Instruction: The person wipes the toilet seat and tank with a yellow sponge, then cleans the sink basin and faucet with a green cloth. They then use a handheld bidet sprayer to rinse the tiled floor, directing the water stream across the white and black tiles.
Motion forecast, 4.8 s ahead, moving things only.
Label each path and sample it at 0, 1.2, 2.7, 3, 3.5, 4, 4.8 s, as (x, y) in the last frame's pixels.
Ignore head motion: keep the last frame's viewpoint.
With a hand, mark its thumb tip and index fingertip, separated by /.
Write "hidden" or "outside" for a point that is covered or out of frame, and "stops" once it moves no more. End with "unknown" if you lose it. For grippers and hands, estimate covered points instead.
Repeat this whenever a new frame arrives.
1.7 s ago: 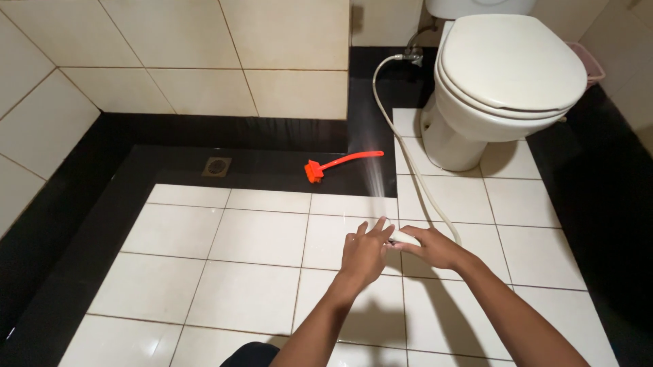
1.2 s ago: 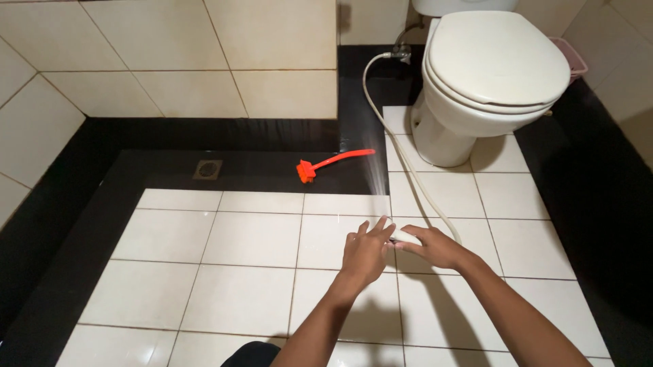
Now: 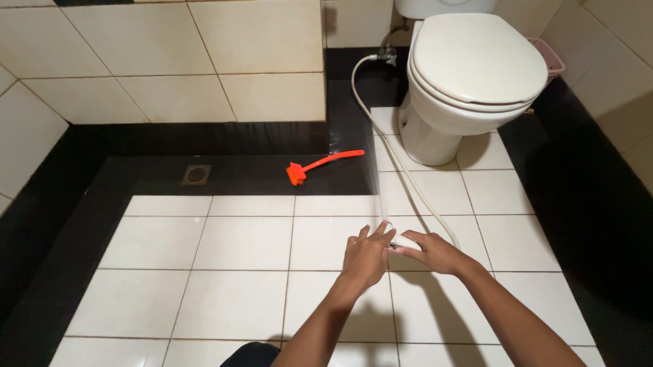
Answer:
white handheld bidet sprayer with hose: (401, 240) (413, 234) (418, 230) (418, 230) (433, 226) (431, 228) (427, 229)
left hand: (384, 250)/(392, 231) (395, 242)/(406, 221) (401, 235)/(411, 212) (400, 235)/(411, 213) (424, 231)/(428, 210) (421, 232)/(426, 212) (408, 233)/(420, 214)
right hand: (397, 251)/(397, 242) (405, 244)/(417, 238) (408, 236)/(420, 239) (408, 236)/(420, 239) (424, 229)/(439, 233) (421, 232)/(432, 239) (417, 234)/(429, 233)

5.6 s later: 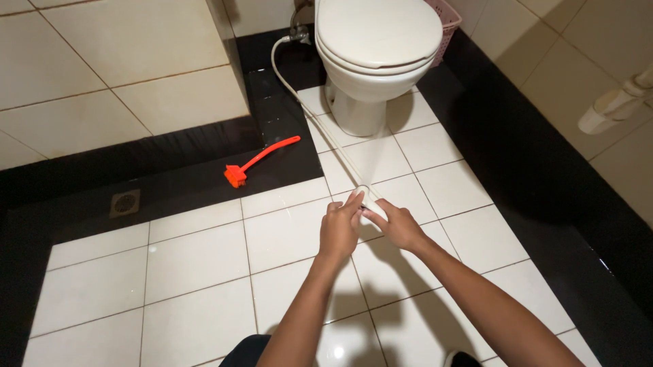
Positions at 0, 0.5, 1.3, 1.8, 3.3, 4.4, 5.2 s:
white handheld bidet sprayer with hose: (371, 205) (385, 205) (394, 204) (387, 205) (321, 225) (290, 233) (280, 237)
left hand: (358, 214)/(362, 193) (371, 214)/(378, 193) (382, 213)/(388, 190) (376, 215)/(378, 194) (314, 240)/(309, 220) (282, 257)/(275, 232) (276, 263)/(265, 239)
right hand: (365, 214)/(375, 213) (380, 213)/(389, 214) (389, 210)/(395, 214) (382, 211)/(388, 215) (322, 235)/(324, 231) (290, 245)/(291, 233) (281, 249)/(281, 239)

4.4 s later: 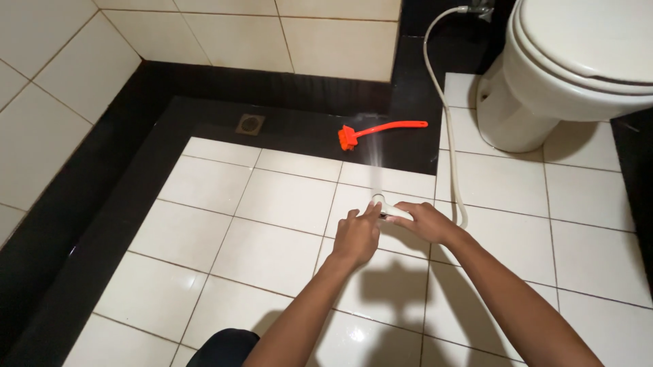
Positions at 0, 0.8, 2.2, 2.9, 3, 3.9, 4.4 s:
white handheld bidet sprayer with hose: (391, 210) (380, 210) (380, 213) (341, 226) (333, 229) (287, 262) (280, 268)
left hand: (376, 228)/(377, 203) (367, 232)/(365, 205) (365, 238)/(364, 210) (330, 258)/(326, 227) (324, 263)/(319, 231) (285, 310)/(270, 269) (283, 317)/(265, 274)
right hand: (388, 221)/(391, 210) (378, 221)/(379, 211) (376, 227)/(380, 212) (342, 240)/(342, 227) (334, 243)/(335, 227) (289, 280)/(289, 254) (283, 285)/(282, 259)

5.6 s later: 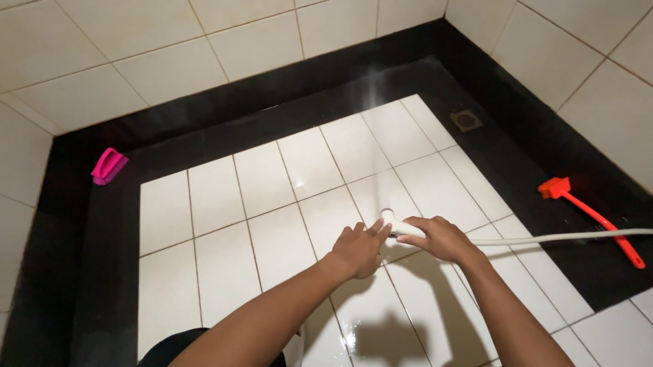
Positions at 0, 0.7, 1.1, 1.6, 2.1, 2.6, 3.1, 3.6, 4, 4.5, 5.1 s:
white handheld bidet sprayer with hose: (402, 228) (392, 229) (395, 232) (400, 231) (407, 229) (405, 226) (402, 226) (409, 226) (412, 226) (413, 221) (420, 218)
left hand: (376, 259)/(386, 224) (368, 265)/(379, 229) (370, 268)/(381, 233) (373, 265)/(386, 228) (375, 262)/(392, 226) (374, 260)/(391, 224) (371, 261)/(389, 224) (378, 258)/(395, 221) (378, 256)/(395, 220) (374, 246)/(399, 215) (380, 247)/(404, 213)
right hand: (397, 241)/(404, 226) (392, 242)/(393, 229) (396, 246)/(395, 230) (397, 246)/(402, 225) (400, 244)/(406, 228) (397, 244)/(406, 225) (395, 241)/(402, 225) (400, 238)/(409, 226) (402, 237)/(412, 223) (403, 236)/(417, 218) (411, 232)/(427, 214)

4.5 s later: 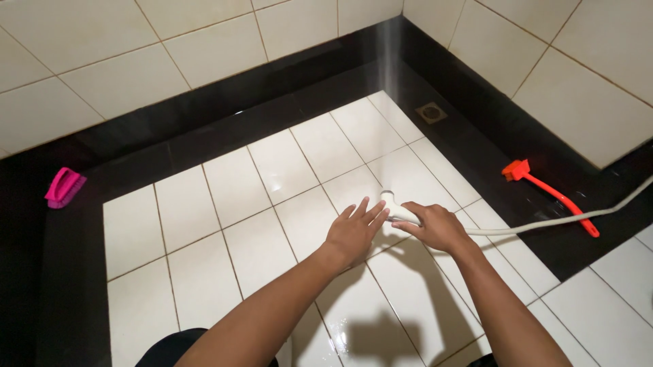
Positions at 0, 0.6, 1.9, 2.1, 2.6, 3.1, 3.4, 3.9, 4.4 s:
right hand: (393, 227)/(404, 208) (400, 222)/(412, 203) (403, 219)/(415, 199) (400, 221)/(413, 202) (396, 223)/(408, 207) (396, 224)/(407, 207) (398, 222)/(409, 203) (401, 218)/(413, 196) (400, 219)/(412, 197)

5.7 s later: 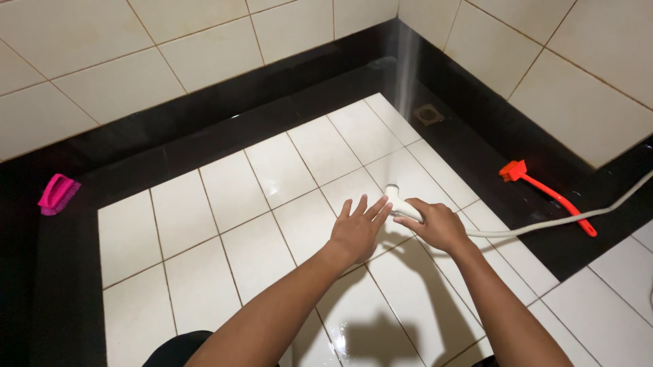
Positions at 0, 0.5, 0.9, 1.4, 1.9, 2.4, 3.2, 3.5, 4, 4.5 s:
white handheld bidet sprayer with hose: (402, 207) (405, 203) (405, 201) (405, 209) (407, 217) (410, 217) (455, 221) (483, 232) (534, 270) (569, 309)
left hand: (371, 240)/(387, 203) (370, 236)/(389, 202) (370, 236)/(390, 201) (370, 237)/(392, 203) (377, 239)/(393, 209) (378, 240)/(396, 209) (416, 238)/(441, 208) (440, 246)/(469, 217) (486, 276)/(525, 252) (514, 312)/(557, 292)
right hand: (395, 221)/(407, 205) (399, 219)/(411, 198) (401, 216)/(411, 196) (400, 223)/(408, 207) (401, 228)/(411, 215) (402, 227)/(413, 217) (444, 228)/(460, 222) (471, 238)/(489, 234) (520, 273)/(537, 274) (554, 316)/(573, 315)

